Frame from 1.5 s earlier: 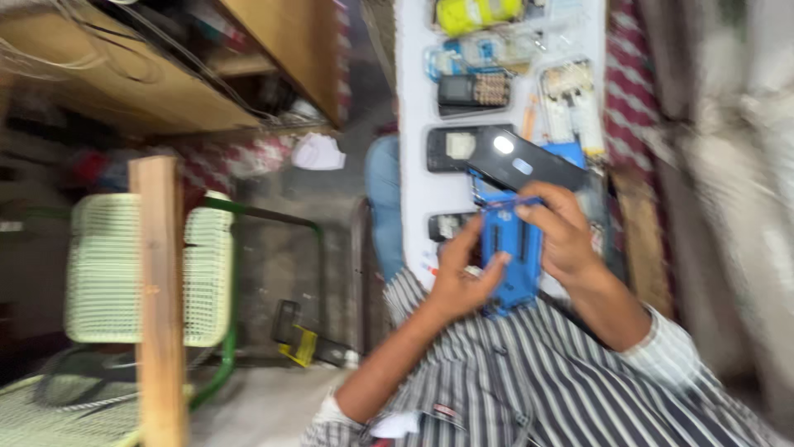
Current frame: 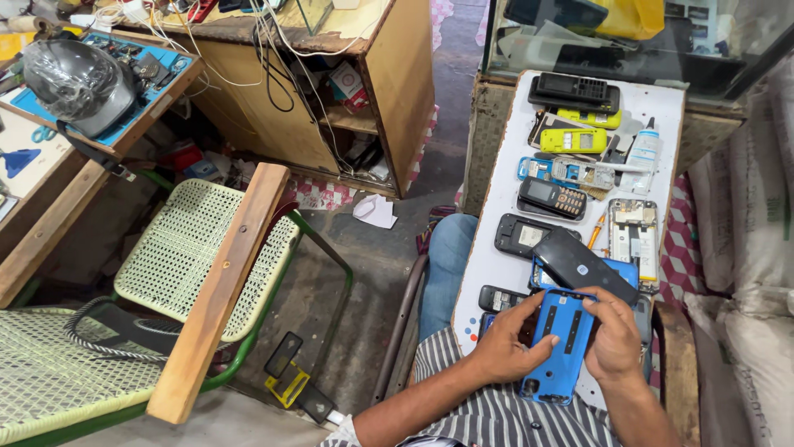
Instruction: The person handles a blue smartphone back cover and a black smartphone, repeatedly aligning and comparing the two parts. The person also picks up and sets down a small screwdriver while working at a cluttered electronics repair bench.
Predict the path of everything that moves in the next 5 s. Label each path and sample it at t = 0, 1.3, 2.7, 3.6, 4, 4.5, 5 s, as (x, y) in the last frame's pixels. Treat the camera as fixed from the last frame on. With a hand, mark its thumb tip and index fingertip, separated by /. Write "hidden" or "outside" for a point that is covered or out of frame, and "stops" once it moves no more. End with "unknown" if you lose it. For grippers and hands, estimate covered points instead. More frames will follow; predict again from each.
left hand: (553, 341)/(551, 290) (551, 340)/(549, 289) (563, 338)/(559, 287) (568, 344)/(568, 292) stops
right hand: (588, 303)/(574, 296) (587, 301)/(574, 298) (594, 298)/(590, 292) (593, 305)/(586, 300) stops

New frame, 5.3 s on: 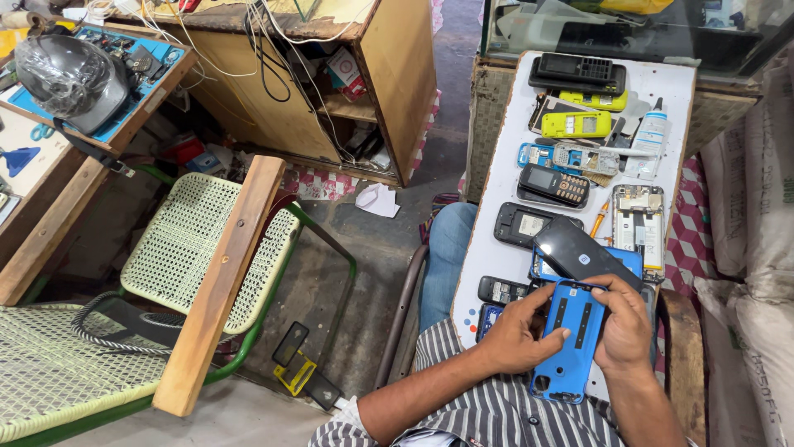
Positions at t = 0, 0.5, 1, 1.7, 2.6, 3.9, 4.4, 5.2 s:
left hand: (565, 334)/(566, 284) (564, 334)/(565, 283) (564, 333)/(565, 284) (563, 333)/(562, 283) (554, 328)/(553, 282) (555, 329)/(558, 285) (556, 331)/(563, 313) (558, 330)/(559, 322)

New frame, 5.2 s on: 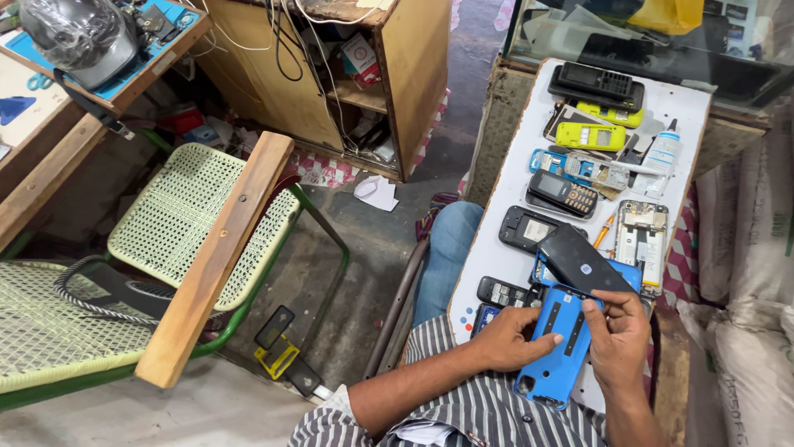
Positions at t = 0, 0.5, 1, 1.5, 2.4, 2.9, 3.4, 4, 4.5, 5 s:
left hand: (558, 340)/(558, 333) (557, 348)/(551, 344) stops
right hand: (587, 304)/(597, 294) (572, 314)/(593, 290) (569, 317)/(592, 289) (567, 319)/(588, 289) stops

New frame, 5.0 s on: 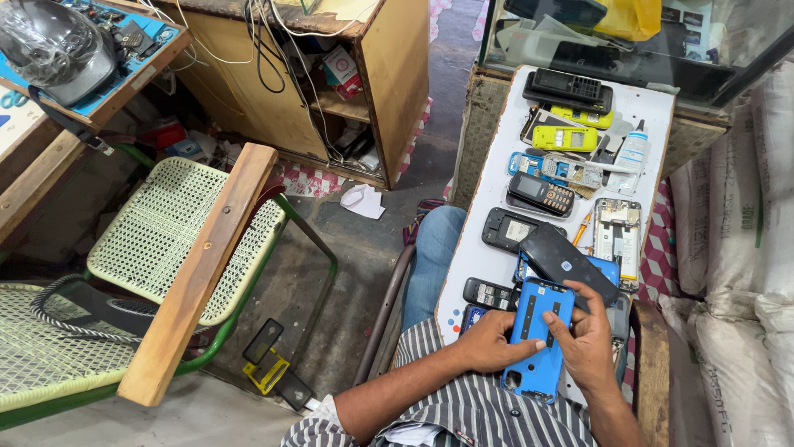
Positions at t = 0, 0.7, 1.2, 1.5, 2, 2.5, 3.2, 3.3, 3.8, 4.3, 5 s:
blue smartphone back cover: (538, 339) (537, 340) (536, 341) (534, 338) (531, 331) (455, 281) (512, 309) (512, 309) (504, 297) (518, 311) (521, 298)
black smartphone: (566, 263) (566, 263) (566, 263) (566, 263) (566, 263) (567, 263) (564, 266) (564, 266) (585, 266) (579, 277) (575, 271)
left hand: (539, 347)/(534, 345) (538, 346)/(537, 344) (537, 346)/(538, 343) (534, 342)/(536, 338) (529, 335)/(532, 330) (461, 284)/(455, 273) (507, 321)/(490, 274) (507, 321)/(489, 272) (504, 313)/(471, 255) (502, 325)/(501, 278) (509, 318)/(511, 282)
right hand: (546, 315)/(566, 284) (545, 315)/(564, 284) (545, 316)/(563, 286) (542, 316)/(563, 282) (538, 319)/(564, 276) (586, 300)/(608, 275) (560, 301)/(590, 260) (559, 301)/(589, 260) (570, 300)/(621, 260) (561, 309)/(609, 272) (551, 300)/(605, 268)

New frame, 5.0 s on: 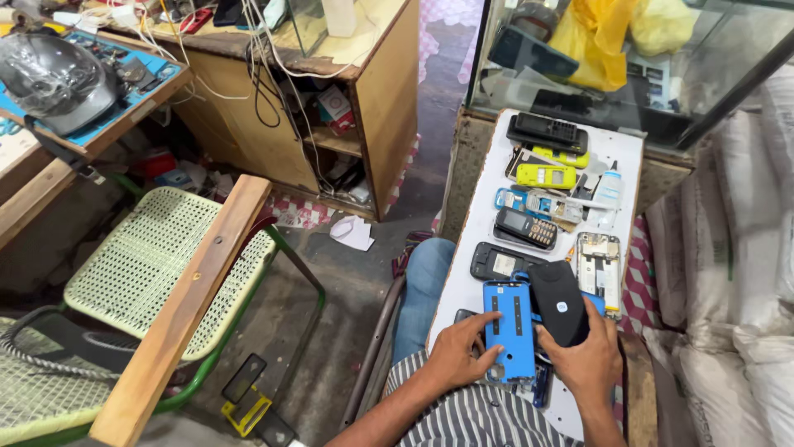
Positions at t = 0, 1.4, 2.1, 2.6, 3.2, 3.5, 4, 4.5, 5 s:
blue smartphone back cover: (509, 330) (516, 331) (509, 323) (491, 315) (474, 297) (487, 302) stops
black smartphone: (560, 303) (560, 314) (555, 313) (556, 315) (555, 317) stops
small thin screwdriver: hidden hidden hidden hidden hidden hidden hidden (511, 159) (503, 186)
left hand: (498, 352)/(498, 315) (495, 344)/(487, 295) (499, 356)/(498, 318) (473, 341)/(466, 299) (456, 319)/(450, 286) (478, 322)/(472, 291) (497, 168)/(493, 156) (509, 161)/(503, 163) (491, 173)/(497, 178)
right hand: (537, 332)/(587, 300) (545, 339)/(595, 306) (534, 349)/(582, 312) (542, 347)/(585, 317) (545, 348)/(581, 318) stops

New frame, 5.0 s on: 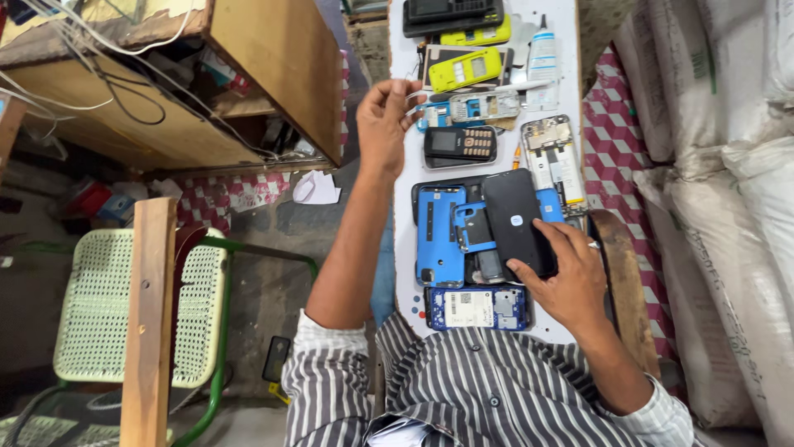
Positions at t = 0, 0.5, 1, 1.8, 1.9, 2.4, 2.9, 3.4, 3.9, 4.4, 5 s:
left hand: (396, 84)/(407, 86) (363, 190)/(370, 197) (375, 208)/(387, 215) (381, 243)/(390, 251) (382, 243)/(391, 251) (386, 242)/(395, 250) (388, 240)/(394, 248) (387, 242)/(395, 250) (389, 242)/(395, 247) (390, 242)/(395, 246) (397, 244)/(398, 242)
right hand: (510, 263)/(540, 222) (513, 258)/(540, 220) (513, 262)/(543, 220) (520, 254)/(545, 217) stops

